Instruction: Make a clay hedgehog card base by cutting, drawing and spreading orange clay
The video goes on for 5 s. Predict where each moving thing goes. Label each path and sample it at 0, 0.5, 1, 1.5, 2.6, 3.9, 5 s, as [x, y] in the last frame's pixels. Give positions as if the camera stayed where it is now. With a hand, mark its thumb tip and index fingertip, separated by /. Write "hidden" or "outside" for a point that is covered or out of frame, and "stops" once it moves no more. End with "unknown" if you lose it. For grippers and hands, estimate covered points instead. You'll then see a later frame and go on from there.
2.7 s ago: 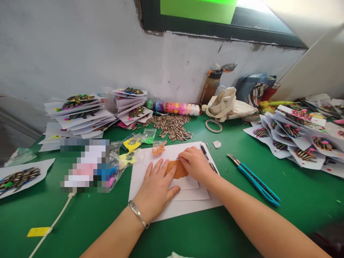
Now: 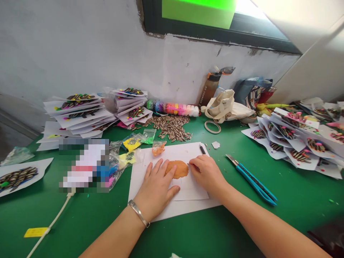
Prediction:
striped sunflower seed: [189, 164] [189, 166] [189, 167] [188, 171] stops

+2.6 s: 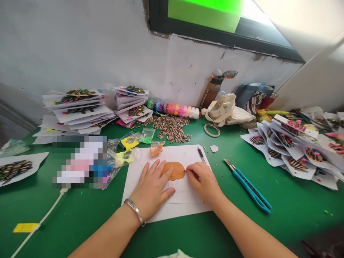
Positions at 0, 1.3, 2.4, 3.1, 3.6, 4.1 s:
right hand: [190, 170]/[187, 172] [192, 169]/[186, 172] [190, 170]/[185, 173] [189, 174]/[183, 176] [188, 175]/[183, 177] [184, 179]/[178, 183]

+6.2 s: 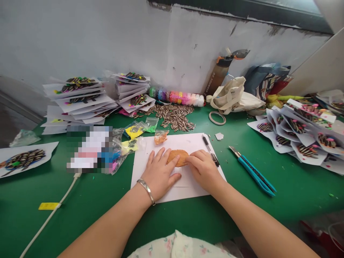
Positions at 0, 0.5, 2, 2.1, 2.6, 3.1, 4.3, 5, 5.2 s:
striped sunflower seed: hidden [189, 157] hidden hidden hidden [187, 142] hidden [190, 150] [190, 150]
left hand: [179, 173]/[179, 158] [179, 173]/[179, 156] [172, 174]/[170, 160] [172, 174]/[170, 160] [171, 174]/[170, 160] [171, 174]/[170, 159] [167, 170]/[166, 156] stops
right hand: [191, 162]/[185, 164] [194, 157]/[190, 159] [181, 154]/[178, 156] [182, 153]/[179, 155] [183, 152]/[180, 154] [193, 143]/[188, 144] [183, 162]/[178, 165] [189, 171]/[180, 166] [187, 172]/[179, 166]

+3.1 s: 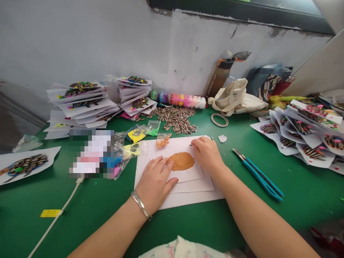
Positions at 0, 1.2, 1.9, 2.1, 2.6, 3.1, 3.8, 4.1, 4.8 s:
striped sunflower seed: [190, 145] hidden [194, 153] [194, 153] [194, 153] [194, 153] [194, 153] [194, 153] hidden
right hand: [196, 146]/[191, 147] [187, 166]/[182, 169] [193, 175]/[184, 170] [191, 176]/[183, 171] [185, 181]/[180, 172] [184, 182]/[178, 172] [182, 184]/[177, 172] [182, 184]/[178, 169] [175, 176]/[174, 158]

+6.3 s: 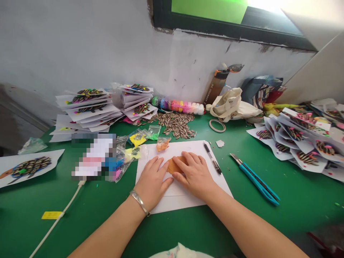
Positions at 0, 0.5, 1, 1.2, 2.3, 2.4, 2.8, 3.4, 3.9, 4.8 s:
right hand: [175, 172]/[175, 158] [179, 169]/[177, 157] [179, 167]/[176, 157] [178, 168]/[176, 157] [175, 171]/[174, 158] [176, 171]/[174, 158] [176, 171]/[174, 157] [175, 172]/[173, 158] [176, 171]/[176, 158] [182, 167]/[180, 156]

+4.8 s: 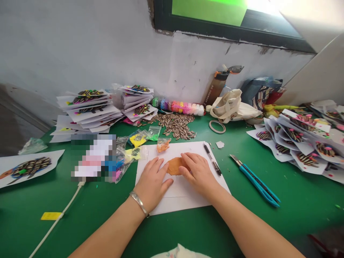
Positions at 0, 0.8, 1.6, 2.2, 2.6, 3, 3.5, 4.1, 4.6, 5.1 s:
right hand: [182, 168]/[180, 157] [181, 168]/[178, 159] [179, 172]/[177, 158] [183, 193]/[176, 175] [181, 192]/[175, 173] [181, 192]/[175, 175] [185, 186]/[180, 175] [189, 180]/[183, 173] [190, 178]/[184, 174] [190, 179]/[184, 177]

